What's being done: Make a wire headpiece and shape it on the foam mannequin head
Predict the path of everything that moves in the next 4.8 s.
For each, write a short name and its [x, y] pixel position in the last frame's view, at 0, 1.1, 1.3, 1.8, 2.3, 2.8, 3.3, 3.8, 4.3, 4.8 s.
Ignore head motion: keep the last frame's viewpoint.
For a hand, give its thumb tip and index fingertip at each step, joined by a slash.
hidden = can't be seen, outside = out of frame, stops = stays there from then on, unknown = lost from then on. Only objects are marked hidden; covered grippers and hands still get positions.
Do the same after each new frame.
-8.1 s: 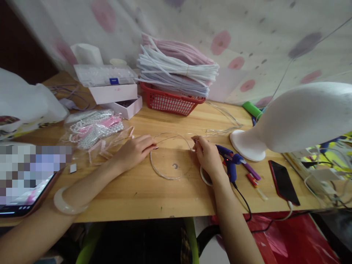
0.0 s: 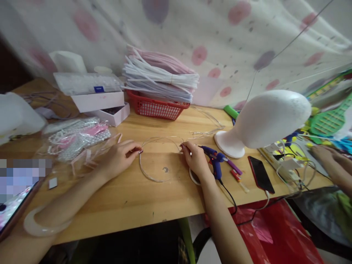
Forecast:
left hand: [131, 150]/[132, 152] [132, 151]/[135, 152] [132, 151]/[134, 153] [133, 151]/[135, 153] [133, 152]/[135, 153] [133, 152]/[136, 155] [132, 151]/[136, 152] [153, 148]/[151, 146] [171, 146]/[165, 142] [196, 134]/[195, 124]
right hand: [174, 147]/[171, 151] [171, 146]/[173, 157] [171, 147]/[173, 157] [171, 147]/[175, 158] [174, 145]/[172, 149] [174, 145]/[172, 150] [174, 146]/[172, 150] [172, 146]/[170, 151] stops

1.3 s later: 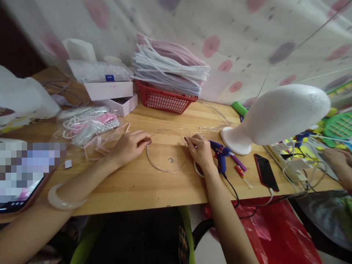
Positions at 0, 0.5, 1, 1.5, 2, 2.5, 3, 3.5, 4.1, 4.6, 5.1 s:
thin silver wire strand: hidden hidden hidden hidden hidden hidden hidden hidden hidden [223, 132] [242, 127]
left hand: [139, 141]/[141, 143] [140, 141]/[142, 143] [140, 141]/[142, 143] [140, 142]/[142, 145] [140, 140]/[143, 142] [160, 138]/[158, 136] [179, 136]/[172, 133] [204, 127]/[203, 117] [238, 137]/[211, 136] [199, 136]/[200, 130] [238, 121]/[219, 136]
right hand: [177, 139]/[179, 150] [177, 139]/[181, 151] [180, 138]/[178, 142] [180, 138]/[178, 142] [180, 139]/[178, 143] [178, 139]/[175, 144] [175, 139]/[173, 144] [177, 140]/[175, 144] [181, 138]/[176, 137] [183, 137]/[178, 138] [182, 138]/[177, 141]

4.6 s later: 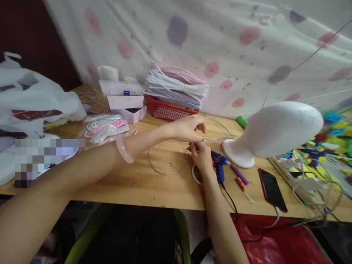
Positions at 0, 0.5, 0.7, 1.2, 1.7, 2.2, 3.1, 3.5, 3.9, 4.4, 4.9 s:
thin silver wire strand: [216, 139] [232, 136] [223, 141] [193, 137] [174, 135] [172, 133] [174, 136] stops
left hand: [194, 142]/[196, 137] [228, 130]/[213, 144] [208, 145]/[202, 146] [174, 133]/[172, 136] [146, 143]/[154, 138] [154, 133]/[155, 141] [156, 137]/[156, 142] stops

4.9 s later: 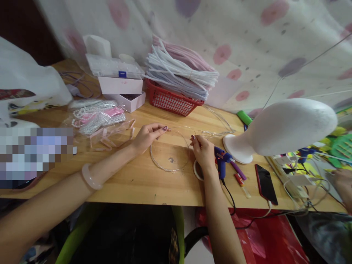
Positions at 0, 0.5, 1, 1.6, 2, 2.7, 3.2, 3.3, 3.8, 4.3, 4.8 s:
left hand: [159, 130]/[159, 133] [159, 131]/[157, 131] [159, 132]/[157, 131] [159, 133]/[157, 131] [159, 133]/[157, 131] [158, 132]/[156, 131] [156, 129]/[154, 129] [156, 130]/[156, 129] [161, 127]/[155, 132] [163, 127]/[159, 131] [169, 126]/[163, 135]

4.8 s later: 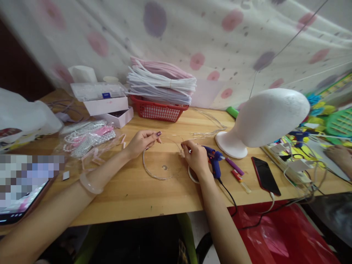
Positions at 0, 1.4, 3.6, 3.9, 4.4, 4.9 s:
thin silver wire strand: [172, 135] [179, 134] [182, 137] stops
left hand: [154, 134]/[151, 143] [160, 133]/[168, 133] [164, 136]/[172, 135] stops

